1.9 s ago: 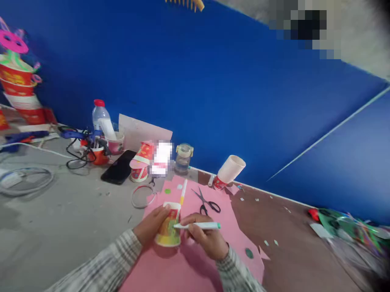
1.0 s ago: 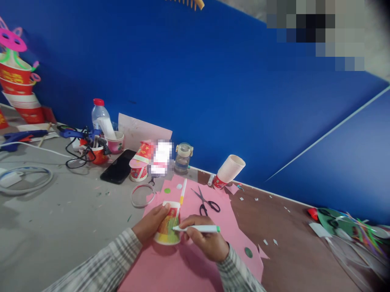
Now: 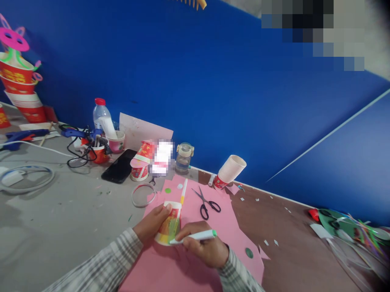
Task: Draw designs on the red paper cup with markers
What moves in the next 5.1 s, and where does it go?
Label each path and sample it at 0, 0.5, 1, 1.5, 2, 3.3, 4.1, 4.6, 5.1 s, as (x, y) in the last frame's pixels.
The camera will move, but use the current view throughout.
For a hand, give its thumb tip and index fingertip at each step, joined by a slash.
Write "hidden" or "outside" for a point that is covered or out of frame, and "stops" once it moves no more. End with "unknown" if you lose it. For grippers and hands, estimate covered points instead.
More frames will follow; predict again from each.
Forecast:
white marker with green end: (194, 238) (196, 234) (196, 232) (195, 243) (198, 236) (195, 242) (192, 252) (192, 250) (198, 236)
left hand: (172, 206)/(174, 213) (174, 208)/(176, 212) (175, 209)/(177, 212) (177, 212)/(178, 213) (177, 213)/(178, 213) stops
right hand: (183, 236)/(175, 238) (183, 233)/(175, 232) (184, 232)/(175, 230) (182, 241)/(173, 244) (184, 236)/(176, 238) (181, 242)/(172, 242) (178, 251)/(168, 250) (177, 250)/(168, 249) (184, 236)/(175, 231)

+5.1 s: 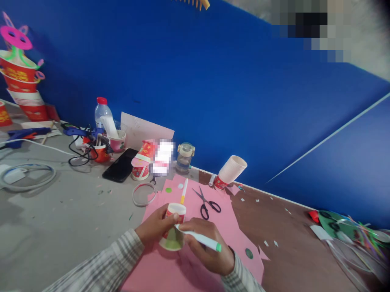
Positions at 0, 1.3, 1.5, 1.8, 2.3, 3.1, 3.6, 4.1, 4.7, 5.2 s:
white marker with green end: (199, 238) (203, 233) (203, 233) (203, 231) (204, 230) (200, 235) (205, 231) (205, 227) stops
left hand: (181, 215)/(180, 213) (175, 210)/(179, 209) (176, 211)/(179, 211) (175, 209)/(179, 212) (176, 209)/(179, 213) (176, 209)/(179, 213) (174, 208)/(178, 215) (174, 208)/(179, 214) (174, 208)/(179, 214) (171, 205)/(178, 213)
right hand: (185, 237)/(177, 232) (190, 229)/(183, 227) (190, 229)/(182, 228) (190, 227)/(183, 226) (191, 226)/(184, 224) (188, 230)/(179, 231) (194, 226)/(186, 226) (194, 224)/(186, 224) (194, 224)/(186, 223) (196, 222)/(189, 223)

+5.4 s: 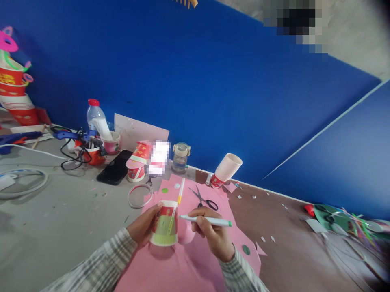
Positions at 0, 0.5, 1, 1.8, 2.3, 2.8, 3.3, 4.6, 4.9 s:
red paper cup with green coloring: (165, 223) (165, 223) (165, 224) (166, 225) (165, 219) (165, 214) (174, 213) (184, 207) (184, 208)
white marker with green end: (207, 221) (198, 229) (198, 227) (193, 232) (209, 217) (190, 226) (192, 227) (199, 226) (198, 227)
right hand: (197, 217)/(189, 217) (187, 226)/(179, 227) (186, 227)/(178, 230) (181, 229)/(173, 226) (201, 210)/(195, 200) (178, 228)/(181, 207) (185, 223)/(184, 214) (189, 219)/(191, 214) (191, 217)/(190, 213)

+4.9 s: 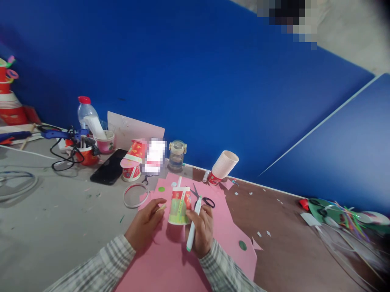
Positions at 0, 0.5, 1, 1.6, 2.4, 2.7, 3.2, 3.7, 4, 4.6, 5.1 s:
red paper cup with green coloring: (180, 206) (180, 206) (182, 202) (182, 199) (169, 213) (167, 214) (166, 213) (166, 214) stops
white marker with green end: (194, 225) (192, 223) (193, 218) (193, 215) (184, 228) (180, 230) (198, 211) (197, 214) (195, 214) (194, 215) (193, 217)
left hand: (165, 209)/(166, 201) (160, 209)/(160, 203) (161, 207)/(162, 197) (166, 211)/(167, 206) (169, 237)/(161, 191) (171, 238)/(162, 192) (174, 227)/(164, 191) (173, 227)/(164, 192) stops
right hand: (187, 216)/(186, 212) (188, 214)/(184, 211) (190, 210)/(185, 206) (191, 209)/(186, 203) (178, 224)/(174, 217) (173, 228)/(168, 219) (201, 209)/(189, 203) (187, 214)/(185, 218) (186, 213)/(185, 219) (183, 216)/(183, 221) (182, 217)/(183, 223)

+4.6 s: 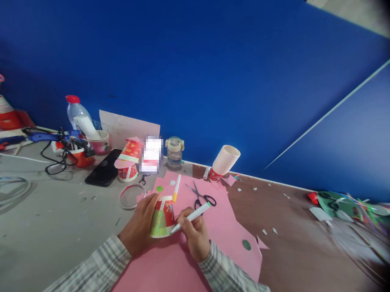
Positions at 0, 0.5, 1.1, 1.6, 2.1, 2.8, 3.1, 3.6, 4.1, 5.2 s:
white marker with green end: (191, 217) (190, 218) (193, 216) (196, 213) (188, 236) (176, 243) (173, 249) (190, 228) (187, 229) (190, 225)
left hand: (169, 230)/(160, 195) (168, 230)/(160, 195) (168, 229)/(160, 195) (168, 230)/(159, 195) (168, 225)/(153, 189) (170, 231)/(157, 195) (167, 225)/(161, 194) stops
right hand: (180, 217)/(180, 223) (178, 219)/(179, 225) (181, 216)/(182, 223) (189, 209)/(186, 216) (177, 227)/(175, 218) (172, 228)/(165, 226) (168, 234)/(160, 231) (182, 226)/(174, 226) (176, 227)/(172, 233) (182, 222)/(176, 229)

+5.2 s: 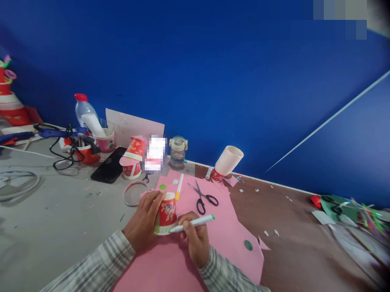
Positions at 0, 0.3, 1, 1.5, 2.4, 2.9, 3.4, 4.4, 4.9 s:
white marker with green end: (193, 223) (195, 219) (195, 220) (203, 216) (180, 238) (194, 236) (190, 226) (188, 238) (186, 238)
left hand: (171, 225)/(165, 193) (172, 228)/(165, 192) (173, 229)/(164, 192) (172, 226)/(164, 192) (173, 231)/(164, 191) (169, 223)/(161, 191) (171, 225)/(164, 192) (170, 246)/(159, 190) (174, 231)/(162, 189)
right hand: (185, 220)/(179, 226) (189, 216)/(182, 222) (190, 215)/(184, 222) (199, 211)/(190, 208) (175, 229)/(167, 222) (182, 232)/(176, 219) (182, 225)/(174, 227) (177, 229)/(173, 222) (177, 226)/(172, 221)

